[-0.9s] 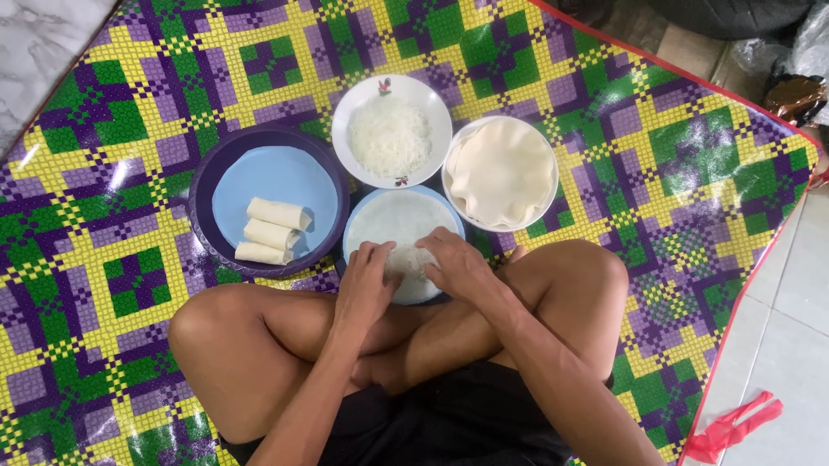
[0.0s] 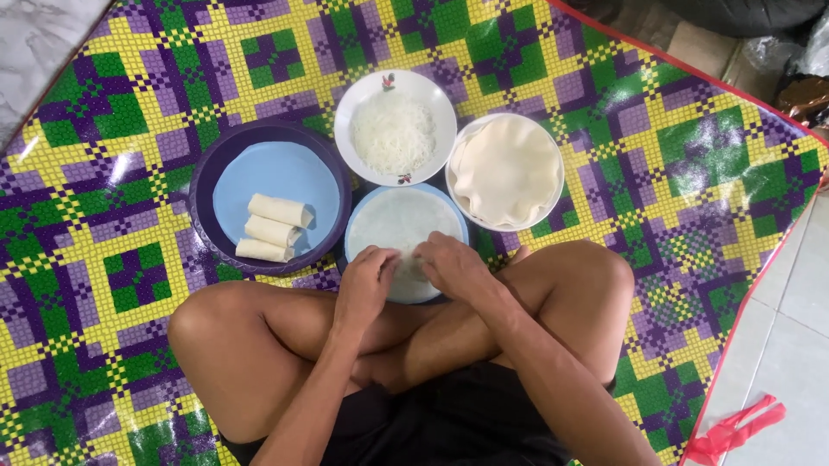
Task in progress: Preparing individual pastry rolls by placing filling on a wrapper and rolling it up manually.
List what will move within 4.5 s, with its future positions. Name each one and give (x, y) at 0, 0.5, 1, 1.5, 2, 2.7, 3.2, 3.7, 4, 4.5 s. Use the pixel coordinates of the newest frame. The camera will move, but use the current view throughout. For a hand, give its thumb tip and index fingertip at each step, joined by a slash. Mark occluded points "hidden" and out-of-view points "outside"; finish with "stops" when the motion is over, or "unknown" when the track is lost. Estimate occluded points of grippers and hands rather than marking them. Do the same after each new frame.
left hand: (399, 260)/(400, 258) (384, 243)/(391, 249) (384, 243)/(389, 248) (361, 219)/(375, 237) (380, 208)/(378, 217) (364, 201)/(369, 210) (353, 203)/(367, 212) (356, 204)/(366, 214) (358, 204)/(366, 213) (359, 210)/(363, 187)
right hand: (429, 263)/(426, 261) (446, 231)/(458, 234) (456, 229)/(458, 233) (438, 206)/(443, 219) (438, 199)/(441, 211) (443, 196)/(437, 194) (449, 189)/(438, 190) (461, 186)/(454, 201) (457, 187)/(452, 206) (450, 196)/(444, 192)

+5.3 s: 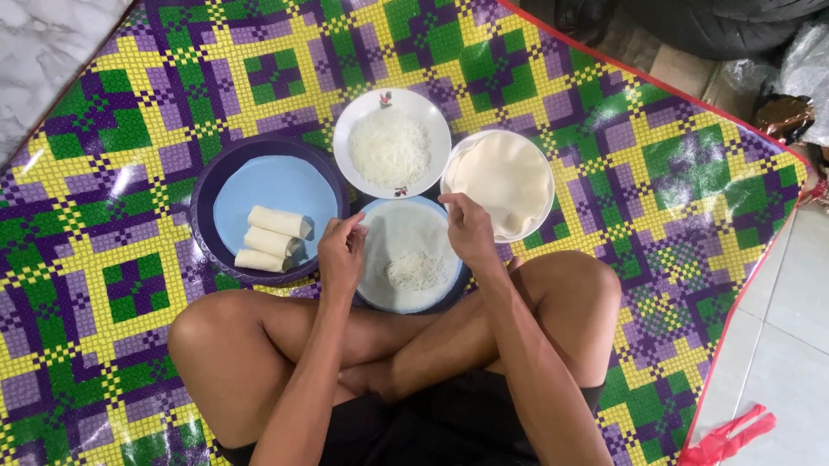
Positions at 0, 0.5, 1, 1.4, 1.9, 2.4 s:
left hand: (360, 226)/(363, 214) (371, 233)/(368, 220) (373, 234)/(370, 221) (371, 233)/(373, 222) (405, 278)/(407, 260) (390, 276)/(391, 255)
right hand: (452, 211)/(439, 200) (466, 189)/(455, 208) (444, 226)/(443, 221) (433, 232)/(433, 233) (426, 274)/(423, 263) (418, 272)/(407, 249)

